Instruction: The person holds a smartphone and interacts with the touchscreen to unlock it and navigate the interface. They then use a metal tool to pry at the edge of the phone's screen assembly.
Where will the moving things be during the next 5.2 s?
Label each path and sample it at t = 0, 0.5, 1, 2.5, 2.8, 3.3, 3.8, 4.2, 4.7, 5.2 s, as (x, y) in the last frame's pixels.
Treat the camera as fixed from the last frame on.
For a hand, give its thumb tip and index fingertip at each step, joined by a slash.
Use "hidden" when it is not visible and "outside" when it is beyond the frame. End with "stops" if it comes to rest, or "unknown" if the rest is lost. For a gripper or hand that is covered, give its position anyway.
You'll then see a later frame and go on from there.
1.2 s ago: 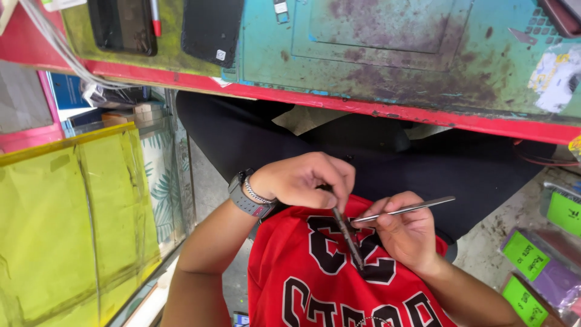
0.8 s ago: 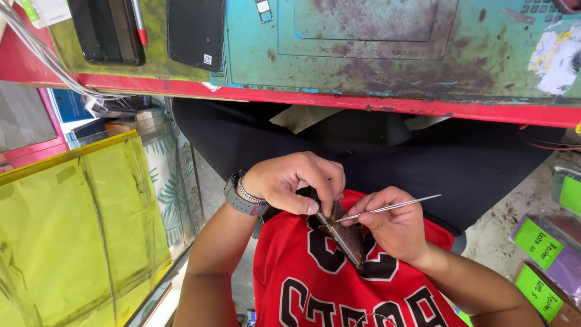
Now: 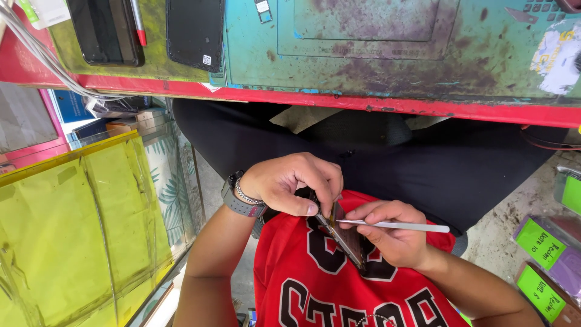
black smartphone: (342, 236) (341, 237) (341, 237) (331, 241) (328, 247) (313, 246) stops
thin metal tweezers: (393, 225) (387, 239) (389, 235) (385, 241) (384, 235) (394, 227) (399, 225) (399, 226) (406, 218) (393, 224)
left hand: (318, 212)/(326, 217) (318, 214)/(326, 219) (318, 217)/(326, 221) (316, 214)/(323, 220) (317, 213)/(323, 220) (308, 208)/(309, 218) (303, 215)/(309, 226) (306, 216)/(310, 226) (311, 216)/(316, 227) (306, 217)/(309, 225)
right hand: (360, 229)/(367, 221) (355, 233)/(362, 234) (356, 234)/(364, 232) (350, 233)/(359, 236) (354, 231)/(361, 231) (364, 218)/(380, 216) (370, 216)/(388, 213) (369, 217)/(386, 214) (380, 213)/(399, 207) (365, 224)/(373, 214)

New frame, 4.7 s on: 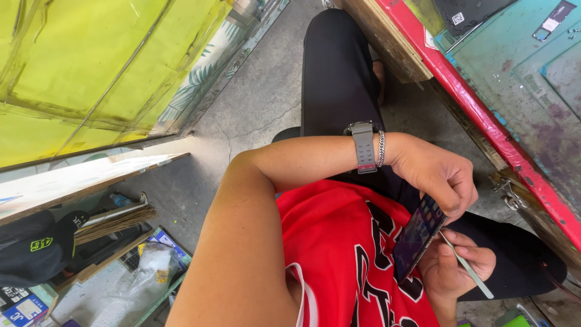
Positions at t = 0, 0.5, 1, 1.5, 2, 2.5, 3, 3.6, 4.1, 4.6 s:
black smartphone: (418, 239) (431, 237) (453, 239) (461, 243) (462, 243) (460, 243) (451, 242) (425, 231) (426, 227) (429, 227)
thin metal tweezers: (466, 265) (473, 264) (482, 265) (480, 269) (480, 269) (483, 269) (475, 264) (465, 255) (466, 250) (467, 248)
left hand: (449, 212)/(437, 222) (449, 210)/(442, 218) (456, 211)/(456, 221) (458, 215)/(461, 224) (458, 214)/(463, 224) (463, 214)/(464, 224) (467, 209)/(459, 218) (457, 198)/(436, 207) (458, 193)/(440, 199) (460, 192)/(442, 199)
right hand: (443, 246)/(463, 253) (447, 247)/(455, 245) (443, 245)/(453, 245) (442, 246)/(450, 248) (445, 246)/(452, 246) (448, 241)/(458, 247) (441, 241)/(451, 242) (440, 237)/(451, 237) (442, 232)/(453, 233) (443, 231)/(453, 232)

